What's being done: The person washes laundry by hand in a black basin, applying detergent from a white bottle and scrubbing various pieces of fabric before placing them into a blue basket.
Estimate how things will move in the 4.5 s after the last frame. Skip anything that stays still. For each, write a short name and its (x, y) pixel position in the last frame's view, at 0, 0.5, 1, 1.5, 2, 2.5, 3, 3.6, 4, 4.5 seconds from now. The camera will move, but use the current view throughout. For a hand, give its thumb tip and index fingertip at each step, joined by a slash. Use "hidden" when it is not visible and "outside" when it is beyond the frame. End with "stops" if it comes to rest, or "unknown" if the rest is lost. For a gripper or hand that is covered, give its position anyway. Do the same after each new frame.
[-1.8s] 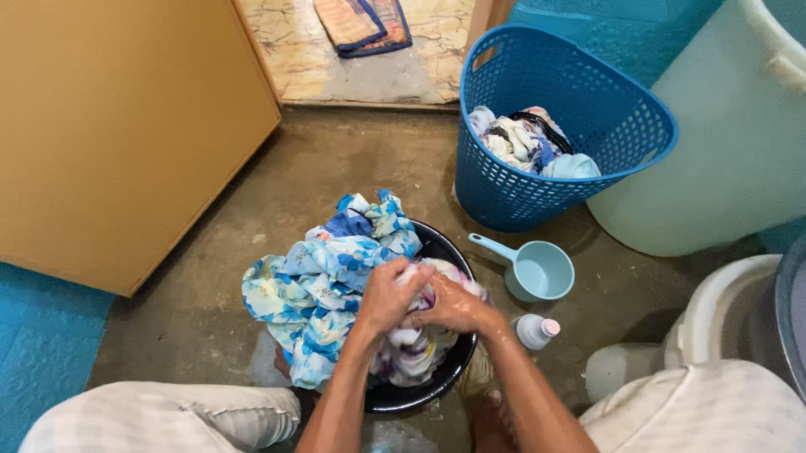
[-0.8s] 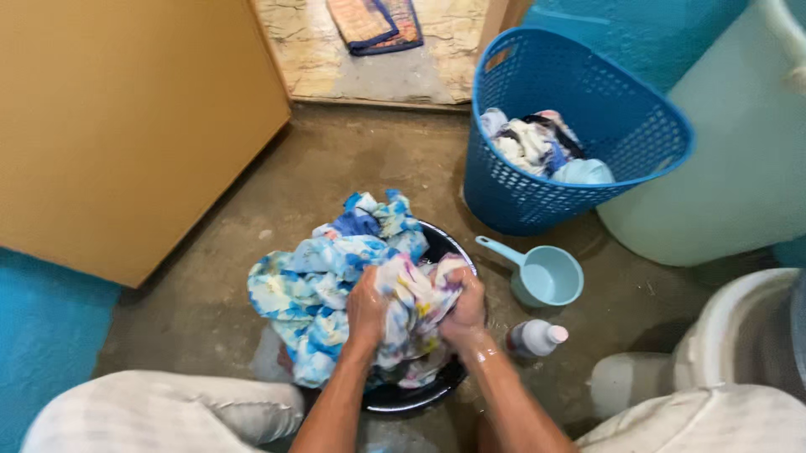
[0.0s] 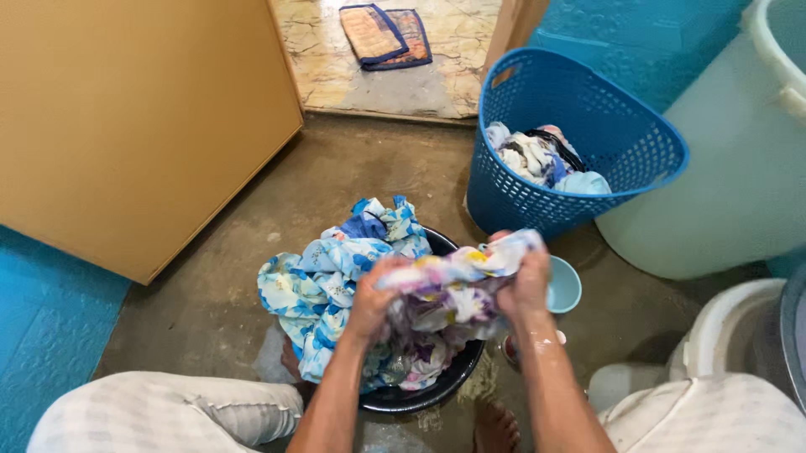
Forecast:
white cloth with pink and purple flowers: (447, 299) (409, 308) (435, 293) (430, 274) (435, 309) (430, 315) (426, 321) (432, 318) (403, 309) (403, 309)
left hand: (413, 283)/(414, 262) (380, 277)/(369, 269) (431, 300)/(424, 255) (401, 286)/(416, 263) (413, 316)/(401, 283) (418, 332)/(398, 305) (413, 315)/(402, 302) (411, 328)/(399, 300) (332, 290)/(332, 293) (200, 366)/(197, 367)
right hand: (531, 229)/(505, 225) (439, 260)/(434, 263) (435, 285)/(425, 268) (505, 248)/(481, 233) (456, 275)/(461, 256) (422, 305)/(436, 291) (423, 318)/(423, 311) (428, 295)/(441, 288) (352, 281)/(357, 277) (228, 357)/(228, 351)

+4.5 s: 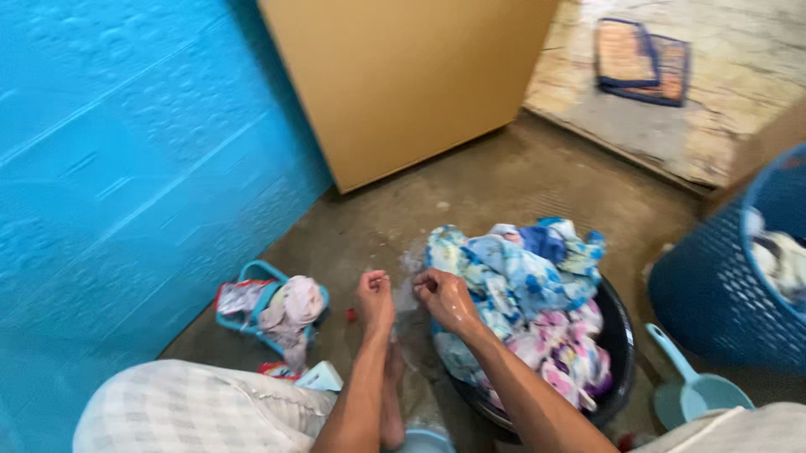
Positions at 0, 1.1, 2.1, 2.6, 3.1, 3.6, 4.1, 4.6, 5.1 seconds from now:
red and white detergent sachet: (239, 299) (292, 279) (374, 225) (474, 259) (362, 256) (269, 284) (303, 278) (302, 271) (305, 263)
left hand: (386, 278)/(382, 277) (301, 299)/(284, 288) (370, 258)/(365, 234) (458, 273)/(439, 253) (359, 273)/(334, 262) (290, 304)/(284, 298) (321, 295)/(313, 293) (318, 292)/(309, 292) (339, 275)/(322, 268)
right hand: (419, 289)/(420, 285) (338, 312)/(326, 294) (389, 271)/(388, 263) (484, 274)/(478, 273) (407, 285)/(403, 280) (347, 296)/(344, 295) (353, 311)/(347, 307) (371, 313)/(364, 310) (395, 310)/(390, 307)

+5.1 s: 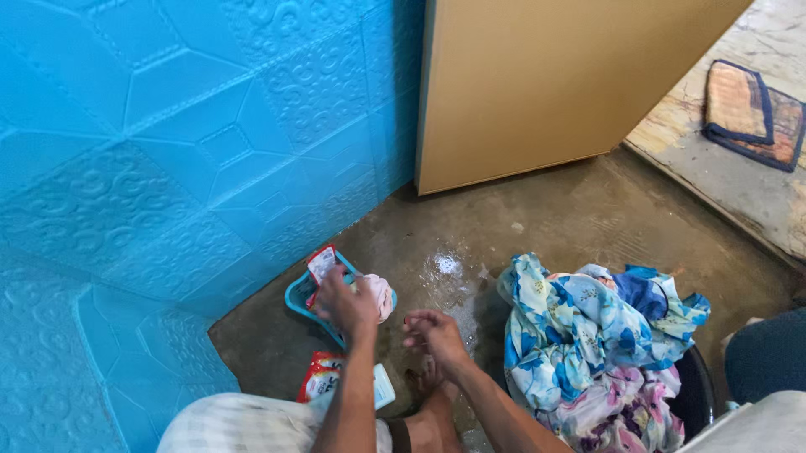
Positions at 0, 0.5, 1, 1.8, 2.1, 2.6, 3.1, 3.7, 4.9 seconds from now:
white cloth with pink and purple flowers: (623, 406) (623, 406) (621, 407) (610, 414) (632, 423) (648, 440) (596, 401) (569, 406) (644, 408)
left hand: (361, 277)/(343, 268) (540, 332)/(541, 316) (570, 444)/(592, 404) (574, 449)/(581, 384) (588, 425)/(578, 375) outside (549, 415)/(552, 397) (555, 416)/(557, 401) (651, 443)/(663, 395)
right hand: (417, 320)/(411, 315) (574, 314)/(572, 312) (568, 410)/(610, 398) (590, 425)/(591, 421) (649, 399)/(647, 414) (663, 416)/(646, 400) (605, 410)/(631, 392) (565, 400)/(574, 390) (673, 412)/(661, 397)

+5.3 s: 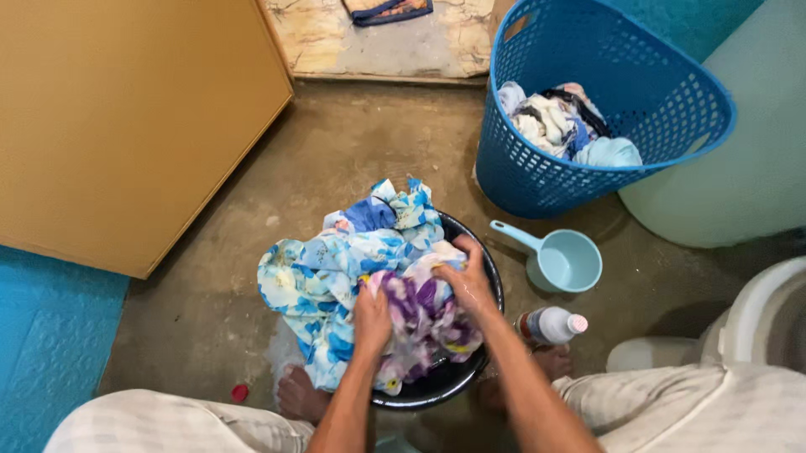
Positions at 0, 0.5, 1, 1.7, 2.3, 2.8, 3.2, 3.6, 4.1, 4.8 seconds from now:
white cloth with pink and purple flowers: (423, 315) (426, 340) (453, 309) (434, 326) (449, 313) (418, 326) (432, 304) (474, 282) (432, 312) (437, 316)
left hand: (386, 291)/(385, 291) (428, 312)/(421, 309) (424, 332)/(420, 303) (418, 286)/(413, 283) (440, 321)/(429, 296) (399, 289)/(392, 287) (429, 283)/(424, 249) (427, 308)/(429, 294) (408, 304)/(399, 288) (425, 318)/(423, 293)
right hand: (450, 266)/(453, 253) (422, 335)/(431, 286) (494, 245)/(480, 228) (435, 284)/(449, 258) (496, 251)/(479, 236) (439, 281)/(422, 281) (419, 281)/(418, 260) (528, 231)/(504, 217) (431, 293)/(435, 281) (460, 278)/(439, 244)

